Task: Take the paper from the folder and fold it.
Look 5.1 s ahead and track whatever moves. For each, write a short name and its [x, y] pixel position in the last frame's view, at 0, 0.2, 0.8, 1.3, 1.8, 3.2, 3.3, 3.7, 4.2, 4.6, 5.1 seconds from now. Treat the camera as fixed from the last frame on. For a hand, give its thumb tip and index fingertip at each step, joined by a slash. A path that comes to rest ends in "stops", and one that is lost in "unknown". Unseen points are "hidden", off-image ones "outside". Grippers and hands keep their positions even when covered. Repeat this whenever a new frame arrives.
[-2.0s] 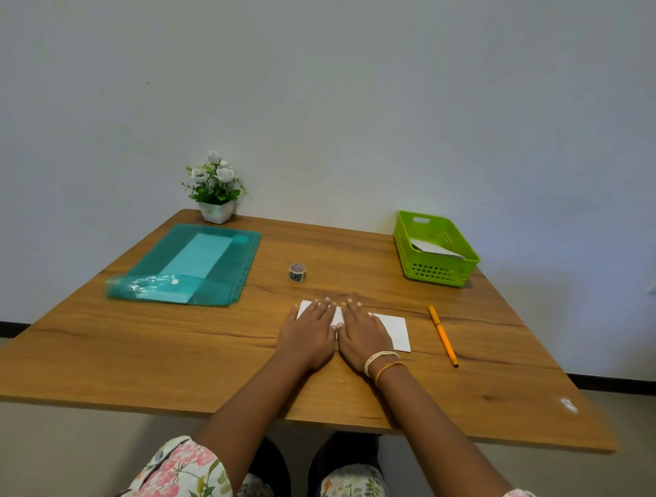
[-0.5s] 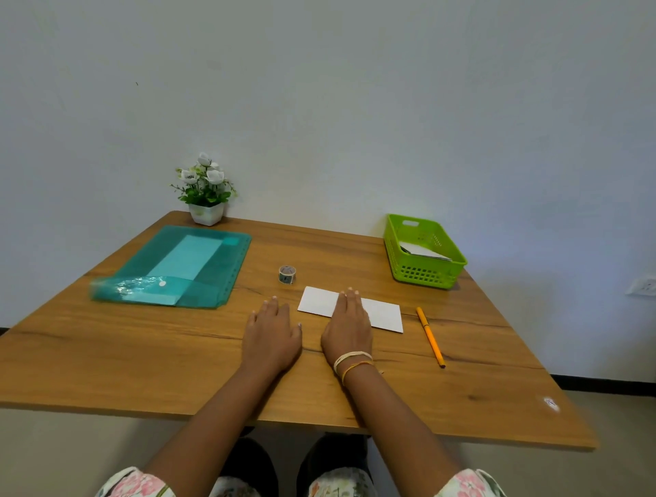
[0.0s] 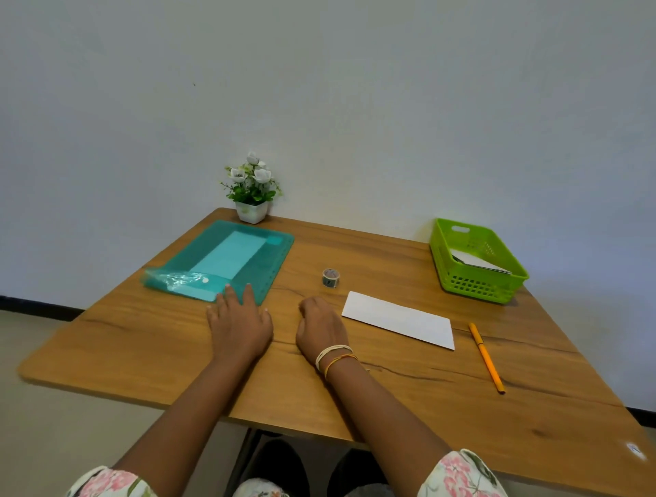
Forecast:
teal plastic folder: [226, 261] [242, 263] [250, 264] [248, 270] [255, 267] [256, 264] [254, 263] [256, 262] [239, 262] [231, 260] [232, 261]
long white envelope: [224, 262] [240, 265] [248, 266] [248, 266] [250, 265] [306, 258] [322, 248] [335, 252] [319, 256] [322, 254] [312, 289]
left hand: [264, 310]/[244, 286] [278, 310]/[275, 287] [226, 305]/[234, 284] [225, 307]/[225, 319] [219, 308]/[220, 284] [241, 293]/[228, 311] [237, 291]/[226, 313] [257, 303]/[262, 286] [256, 305]/[244, 289] [253, 303]/[229, 286] [294, 311]/[298, 292]
right hand: [307, 315]/[302, 308] [302, 299]/[299, 290] [283, 303]/[281, 278] [295, 311]/[296, 308] [269, 296]/[275, 288] [352, 233]/[351, 231] [374, 220]/[372, 215] [399, 234]/[411, 224] [371, 255]/[372, 246] [358, 268]/[357, 262] [340, 324]/[331, 308]

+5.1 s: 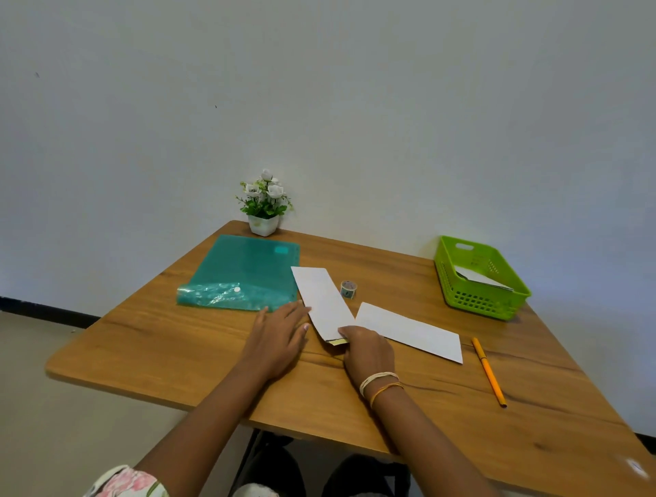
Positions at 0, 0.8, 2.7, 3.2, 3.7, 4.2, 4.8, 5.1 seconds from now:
folded white paper: [409, 332] [408, 339] hidden hidden [389, 338] [386, 339] [383, 335] [380, 340]
long white envelope: [323, 301] [333, 300] [323, 292] [322, 291] [333, 293] stops
left hand: [305, 322]/[309, 304] [340, 336]/[337, 321] [335, 326]/[336, 321] [331, 324]/[335, 313] [331, 321]/[337, 305] [326, 320]/[335, 297] [322, 317]/[330, 294] [320, 314]/[327, 291]
right hand: [348, 336]/[340, 320] [386, 334]/[414, 331] unknown

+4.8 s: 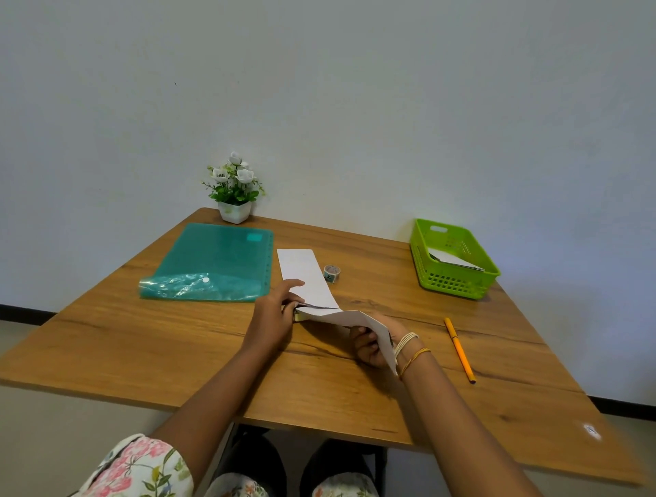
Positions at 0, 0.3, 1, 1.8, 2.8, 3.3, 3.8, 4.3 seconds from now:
folded white paper: [354, 319] [351, 324] [349, 321] [350, 335] [349, 322] [334, 316] [333, 316] [325, 312]
left hand: [294, 303]/[302, 280] [292, 300]/[298, 277] [294, 303]/[274, 283] [305, 297]/[303, 294] [315, 301]/[317, 297] [315, 302]/[318, 298] stops
right hand: [355, 325]/[354, 328] [354, 332]/[354, 333] [349, 333]/[342, 330] [353, 328]/[357, 334] [343, 311]/[345, 317] [345, 325]/[353, 330] [348, 320]/[355, 314] [330, 315]/[336, 306]

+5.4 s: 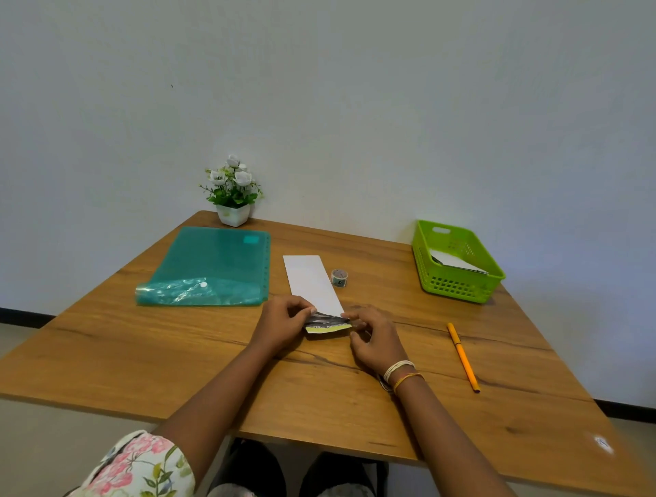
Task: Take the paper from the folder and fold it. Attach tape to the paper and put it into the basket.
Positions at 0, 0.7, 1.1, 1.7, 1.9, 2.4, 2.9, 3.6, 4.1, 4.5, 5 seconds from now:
long white envelope: [312, 288] [312, 291] [313, 292] [312, 294] [315, 294] [311, 276] [316, 283] [340, 316] [340, 311] [343, 305] [343, 305]
small roll of printed tape: [339, 278] [339, 278] [339, 278] [339, 278] [339, 278] [339, 278] [339, 278] [339, 278] [339, 278] [340, 275] [350, 289]
left hand: [313, 308]/[314, 304] [323, 324]/[327, 316] [319, 335]/[328, 319] [313, 337]/[321, 318] [316, 340]/[320, 318] [301, 311]/[310, 290] [267, 297]/[268, 290] [280, 294]/[277, 297] [296, 297]/[288, 291] [309, 304]/[304, 286] [310, 308]/[308, 290]
right hand: [351, 335]/[340, 316] [343, 323]/[342, 321] [331, 335]/[325, 325] [348, 322]/[350, 323] [335, 318]/[357, 314] [319, 293]/[320, 298] [362, 293]/[380, 286] [404, 328]/[401, 333] [383, 311]/[390, 308] [344, 286]/[344, 274] [358, 297]/[354, 303]

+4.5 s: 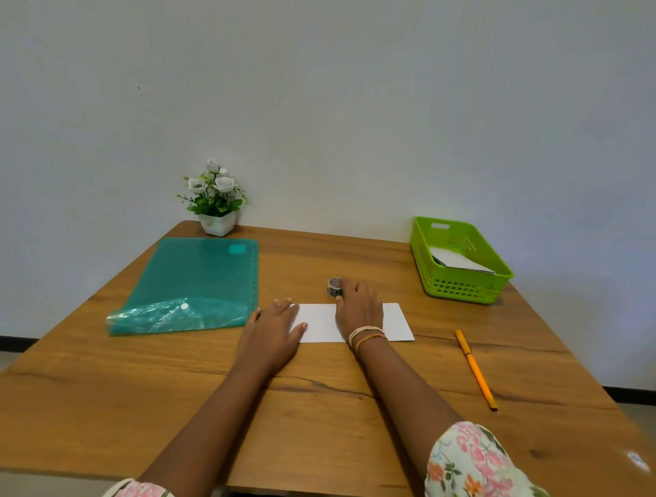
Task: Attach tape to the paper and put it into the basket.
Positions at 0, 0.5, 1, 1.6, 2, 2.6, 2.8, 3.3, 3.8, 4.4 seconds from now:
small roll of printed tape: [335, 287] [347, 304] [348, 310] [344, 310] [336, 305] [332, 301] [338, 298] stops
small teal stamp-like tape piece: hidden hidden hidden hidden [350, 305] [365, 313] [366, 312] [396, 318] stops
left hand: [303, 319]/[297, 299] [305, 324]/[301, 304] [344, 313]/[350, 305] [340, 320]/[339, 314] [341, 316]/[336, 311] [337, 308]/[333, 301] [344, 303]/[338, 296] [376, 321]/[376, 310] [380, 318]/[383, 307] [372, 322]/[396, 314]
right hand: [341, 296]/[340, 283] [356, 308]/[353, 316] [354, 303]/[355, 312] [353, 304]/[350, 301] [357, 300]/[355, 299] [373, 304]/[370, 302] [375, 304]/[370, 301] [398, 314]/[395, 310] [395, 318]/[395, 315] [394, 318]/[394, 314]

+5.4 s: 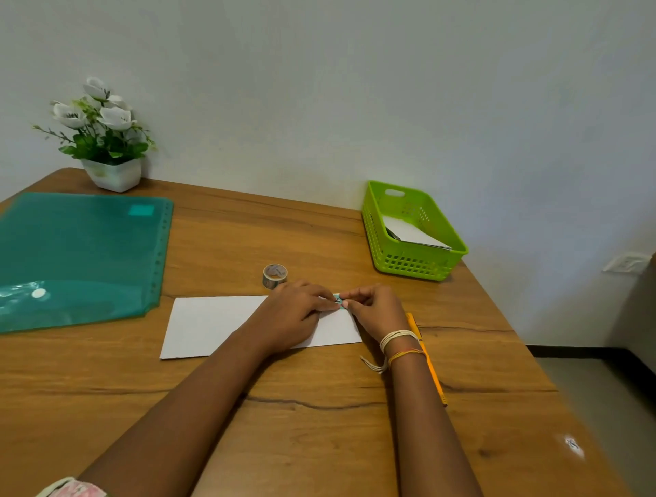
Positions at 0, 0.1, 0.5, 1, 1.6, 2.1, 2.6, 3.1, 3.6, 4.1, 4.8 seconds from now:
long white envelope: [260, 324] [260, 324] [260, 324] [262, 326] [265, 381] [309, 394] [349, 294] [439, 230] [421, 225] [418, 231] [418, 231]
small teal stamp-like tape piece: [337, 299] [338, 299] [335, 300] [338, 299] [312, 301] [319, 289] [282, 228] [402, 177] hidden hidden hidden
left hand: [319, 306]/[340, 301] [319, 308]/[340, 300] [320, 311]/[340, 301] [342, 328]/[330, 296] [305, 348]/[265, 312] [312, 331]/[288, 318] [320, 277]/[303, 264] [425, 275]/[416, 281] [408, 241]/[403, 240] [379, 252]/[379, 248] [284, 288]/[269, 265]
right hand: [342, 301]/[339, 294] [343, 302]/[341, 294] [338, 300]/[338, 293] [346, 317]/[340, 289] [347, 305]/[355, 298] [340, 333]/[365, 316] [405, 317]/[407, 341] [448, 275]/[446, 263] [438, 246]/[440, 239] [440, 268]/[464, 269] [361, 306]/[362, 300]

